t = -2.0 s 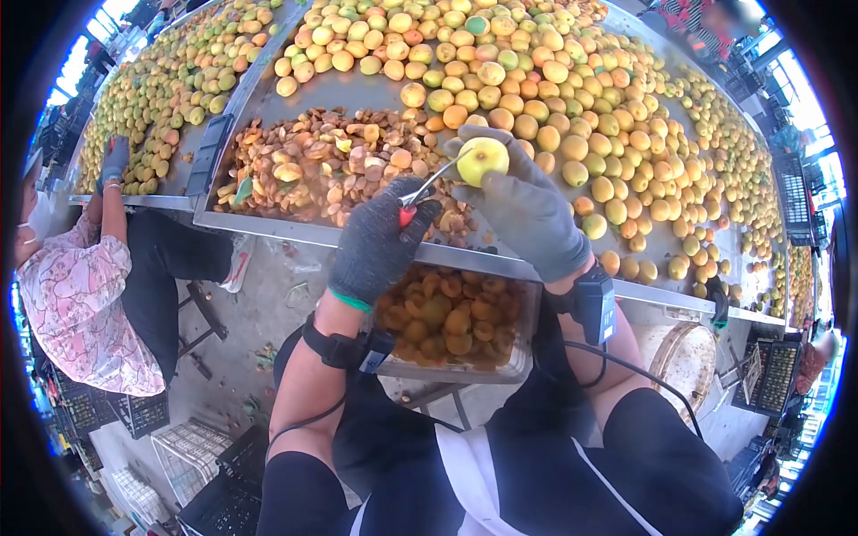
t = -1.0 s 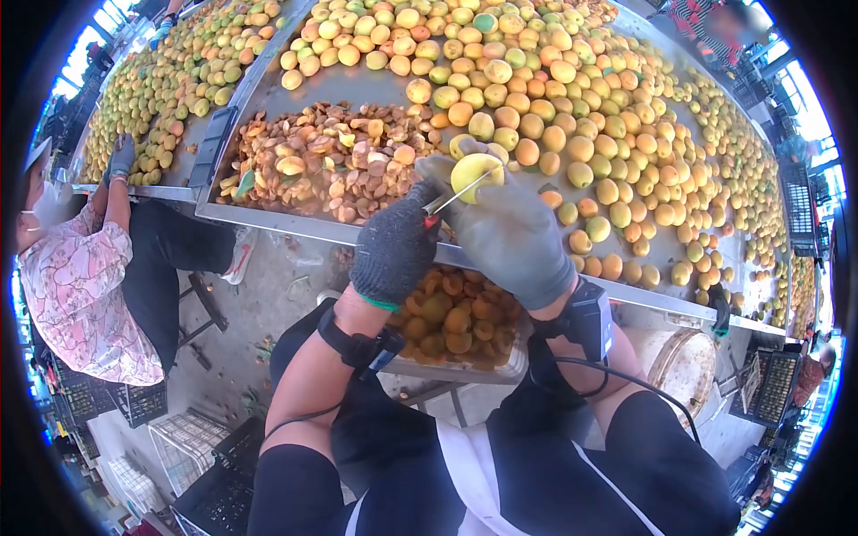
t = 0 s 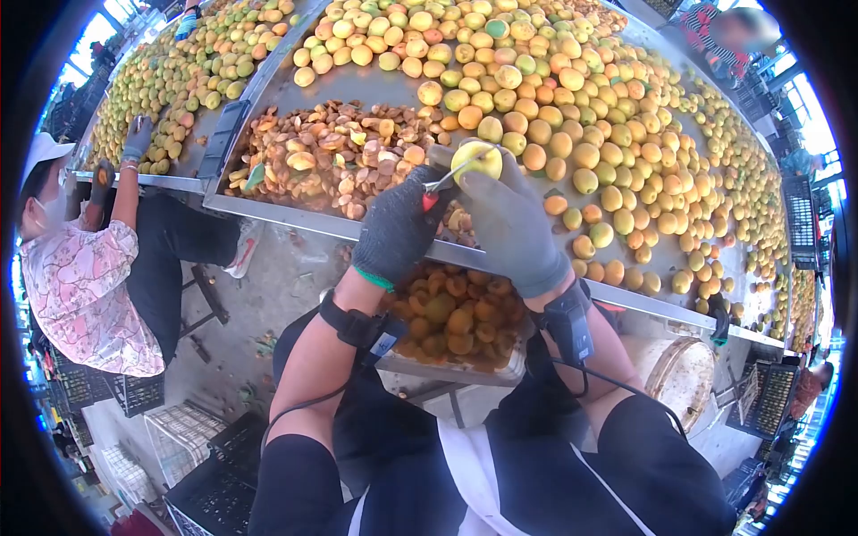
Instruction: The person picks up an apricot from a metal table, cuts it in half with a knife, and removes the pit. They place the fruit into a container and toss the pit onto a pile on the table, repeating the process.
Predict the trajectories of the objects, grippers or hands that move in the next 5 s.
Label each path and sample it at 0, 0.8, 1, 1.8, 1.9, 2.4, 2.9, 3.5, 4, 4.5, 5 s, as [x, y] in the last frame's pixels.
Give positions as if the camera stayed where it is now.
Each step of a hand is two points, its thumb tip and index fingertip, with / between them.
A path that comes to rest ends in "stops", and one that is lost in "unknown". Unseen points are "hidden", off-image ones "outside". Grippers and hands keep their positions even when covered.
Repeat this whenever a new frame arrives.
red-handled curved knife: [434, 192] [399, 169] [386, 157] [302, 150] [306, 151] [355, 139] [439, 156] [433, 121] [466, 162] [464, 166] [469, 184]
yellow-green apricot: [476, 163] [476, 165] [475, 169] [414, 231] [403, 253] [423, 250] [478, 166] [501, 151] [505, 160] [499, 171] [499, 182]
left hand: [442, 199]/[437, 184] [431, 190]/[414, 163] [417, 170]/[416, 164] [323, 136]/[346, 121] [328, 136]/[351, 129] [358, 144]/[380, 113] [432, 183]/[416, 158] [417, 167]/[427, 152] [445, 196]/[443, 187] [450, 204]/[439, 204] [471, 222]/[456, 210]
right hand: [467, 183]/[469, 141] [494, 157]/[469, 145] [498, 160]/[466, 150] [389, 253]/[397, 207] [393, 246]/[391, 233] [429, 210]/[403, 228] [459, 171]/[453, 156] [521, 151]/[505, 119] [488, 184]/[494, 175] [476, 199]/[485, 199] [487, 211]/[496, 170]

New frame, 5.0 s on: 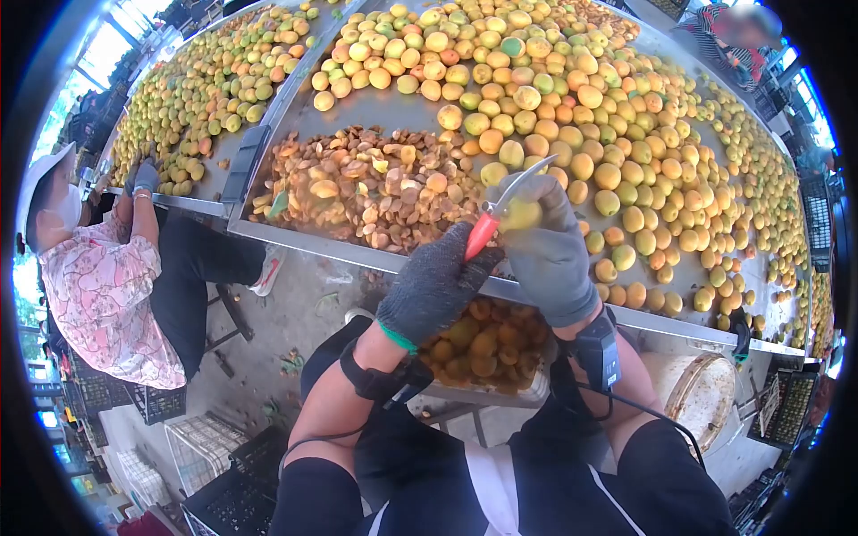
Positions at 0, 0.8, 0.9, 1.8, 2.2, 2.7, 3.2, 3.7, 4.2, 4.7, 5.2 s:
red-handled curved knife: [491, 216] [493, 218] [489, 218] [467, 233] [431, 230] [345, 165] [402, 191] [382, 187] [387, 178] [461, 216] [475, 240]
yellow-green apricot: [520, 214] [519, 207] [516, 208] hidden hidden [464, 225] [466, 226] [463, 226] [463, 229] [511, 195] [507, 203]
left hand: [493, 255]/[478, 242] [501, 258]/[495, 246] [497, 259]/[490, 250] [480, 237]/[484, 195] [471, 200]/[478, 183] [398, 169]/[414, 152] [457, 202]/[466, 174] [443, 196]/[458, 172] [436, 193]/[444, 170] [462, 244]/[444, 202] [481, 271]/[464, 214]
right hand: [509, 243]/[517, 203] [507, 228]/[509, 191] [500, 229]/[499, 196] [446, 266]/[441, 233] [482, 223]/[460, 201] [480, 212]/[458, 219] [486, 206]/[475, 201] [448, 253]/[457, 210] [472, 217]/[450, 236] [522, 201]/[504, 169] [516, 203]/[501, 188]

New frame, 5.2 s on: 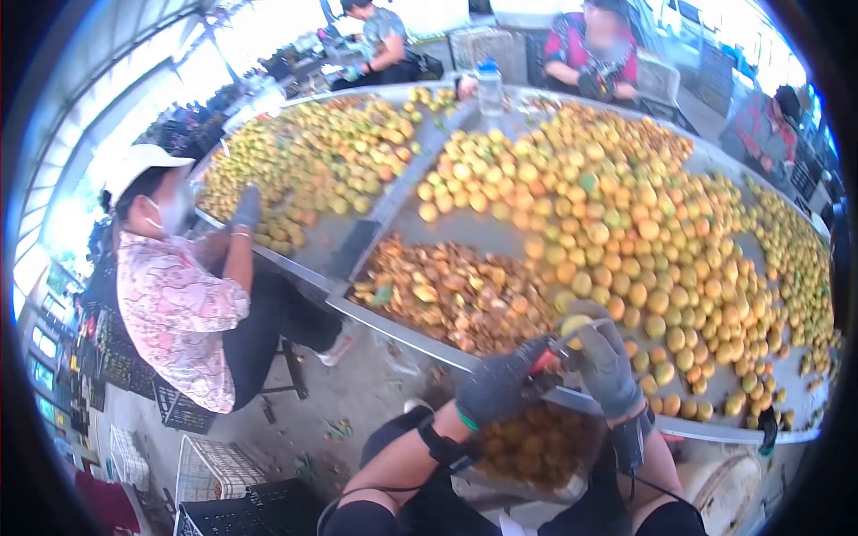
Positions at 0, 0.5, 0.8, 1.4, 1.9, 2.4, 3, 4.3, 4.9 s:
red-handled curved knife: [550, 355] [535, 332] [552, 352] [556, 362] [554, 349] [566, 343] [561, 335] [560, 339] [557, 332]
yellow-green apricot: [576, 330] [581, 328] [589, 330] [593, 333] [584, 331] [594, 322] [585, 321] stops
left hand: [550, 378]/[544, 335] [532, 351]/[525, 339] [549, 367]/[542, 341] [557, 376]/[543, 361] [546, 357]/[539, 347] [552, 355]/[547, 339] [554, 347]/[548, 330] [548, 353]/[548, 342] [537, 341]/[543, 324]
right hand: [583, 331]/[574, 318] [569, 341]/[576, 304] [579, 345]/[580, 307] [581, 350]/[584, 310] [576, 336]/[577, 314] [583, 316]/[584, 310] [588, 312]/[577, 307] [607, 305]/[570, 306] [595, 304]/[581, 301]

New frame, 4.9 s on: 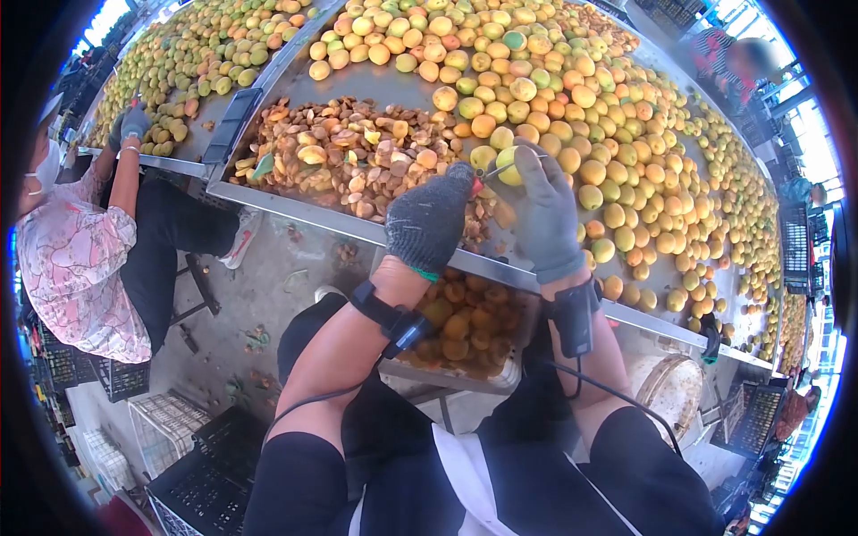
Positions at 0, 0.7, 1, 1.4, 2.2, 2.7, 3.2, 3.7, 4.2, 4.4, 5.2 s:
red-handled curved knife: [480, 181] [477, 185] [475, 182] [479, 180] [448, 189] [418, 197] [418, 197] [418, 197] [418, 197] [418, 197] [451, 192]
yellow-green apricot: [513, 165] [515, 170] [511, 163] [510, 165] [479, 196] [476, 193] [484, 190] [480, 219] [486, 212] [478, 206] [544, 192]
left hand: [452, 199]/[458, 178] [461, 203]/[461, 179] [462, 201]/[463, 179] [475, 205]/[473, 191] [473, 191]/[472, 154] [506, 197]/[504, 173] [471, 179]/[467, 141] [471, 242]/[485, 173] [483, 234]/[496, 167] [481, 231]/[495, 172] [430, 210]/[433, 172]
right hand: [528, 150]/[509, 149] [518, 164]/[503, 161] [514, 159]/[500, 153] [516, 159]/[501, 152] [497, 177]/[478, 176] [507, 183]/[487, 171] [509, 165]/[500, 162] [485, 220]/[491, 204] [484, 219]/[486, 195] [480, 209]/[482, 196] [550, 194]/[537, 159]

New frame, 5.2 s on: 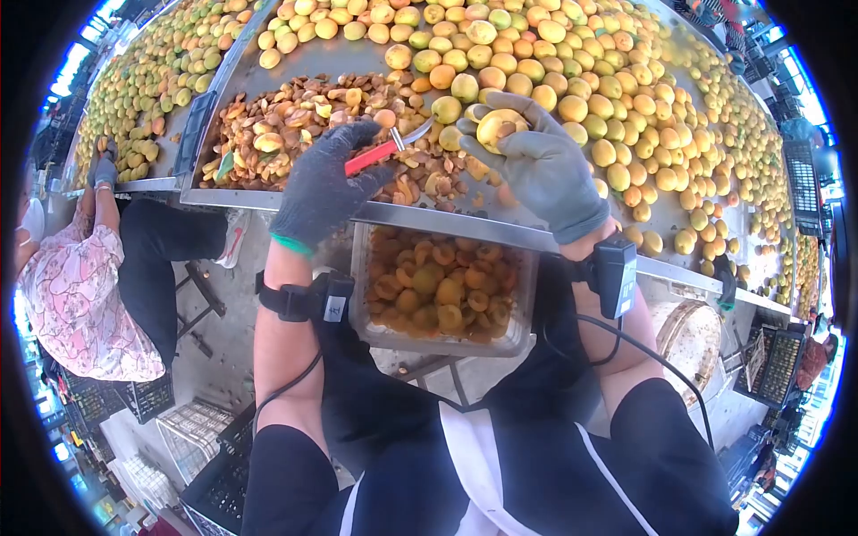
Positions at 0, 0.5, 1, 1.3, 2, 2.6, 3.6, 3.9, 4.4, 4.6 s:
red-handled curved knife: [386, 149] [379, 134] [430, 142] [383, 136] [324, 127] [266, 133] [260, 139] [263, 146] [263, 148] [275, 143]
yellow-green apricot: [501, 131] [490, 140] [461, 161] [468, 155] [416, 226] [393, 217] [390, 204] [386, 207] [392, 213] [391, 212]
left hand: [381, 173]/[377, 133] [349, 154]/[349, 132] [430, 207]/[428, 190] [431, 174]/[423, 164] [362, 109]/[364, 100] [291, 108]/[316, 125] [293, 109]/[320, 116] [309, 115]/[326, 115] [321, 117]/[335, 122] [351, 116]/[365, 125]
right hand: [509, 132]/[487, 96] [489, 143]/[485, 109] [463, 138]/[442, 120] [452, 140]/[436, 129] [390, 206]/[381, 211] [394, 214]/[370, 190] [399, 213]/[371, 170] [381, 217]/[365, 182] [378, 222]/[378, 176] [377, 230]/[379, 187]

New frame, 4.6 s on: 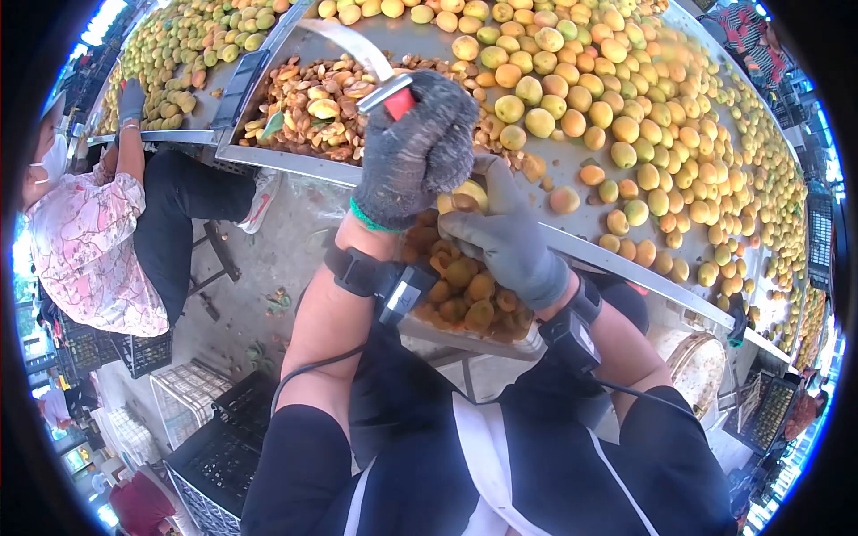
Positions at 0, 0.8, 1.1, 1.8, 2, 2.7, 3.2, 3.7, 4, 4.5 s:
red-handled curved knife: [395, 99] [383, 106] [381, 107] [340, 125] [338, 127] [360, 133] [276, 213] [272, 215] [279, 226] [287, 223]
yellow-green apricot: [463, 200] [467, 201] [468, 195] [473, 165] [484, 159] [472, 275] hidden hidden hidden hidden
left hand: [453, 94]/[463, 107] [405, 80]/[430, 87] [399, 82]/[420, 90] [312, 73]/[328, 78] [308, 76]/[326, 80] [341, 75]/[357, 83] [234, 172]/[249, 176] [208, 172]/[210, 181] [213, 181]/[213, 197] [209, 178]/[215, 185]
right hand: [446, 215]/[452, 172] [471, 162]/[459, 172] [486, 161]/[468, 168] [465, 127]/[453, 141] [480, 120]/[470, 130] [493, 280]/[471, 273] [463, 297]/[472, 266] [474, 328]/[456, 315] [499, 284]/[487, 270] [466, 317]/[463, 307]

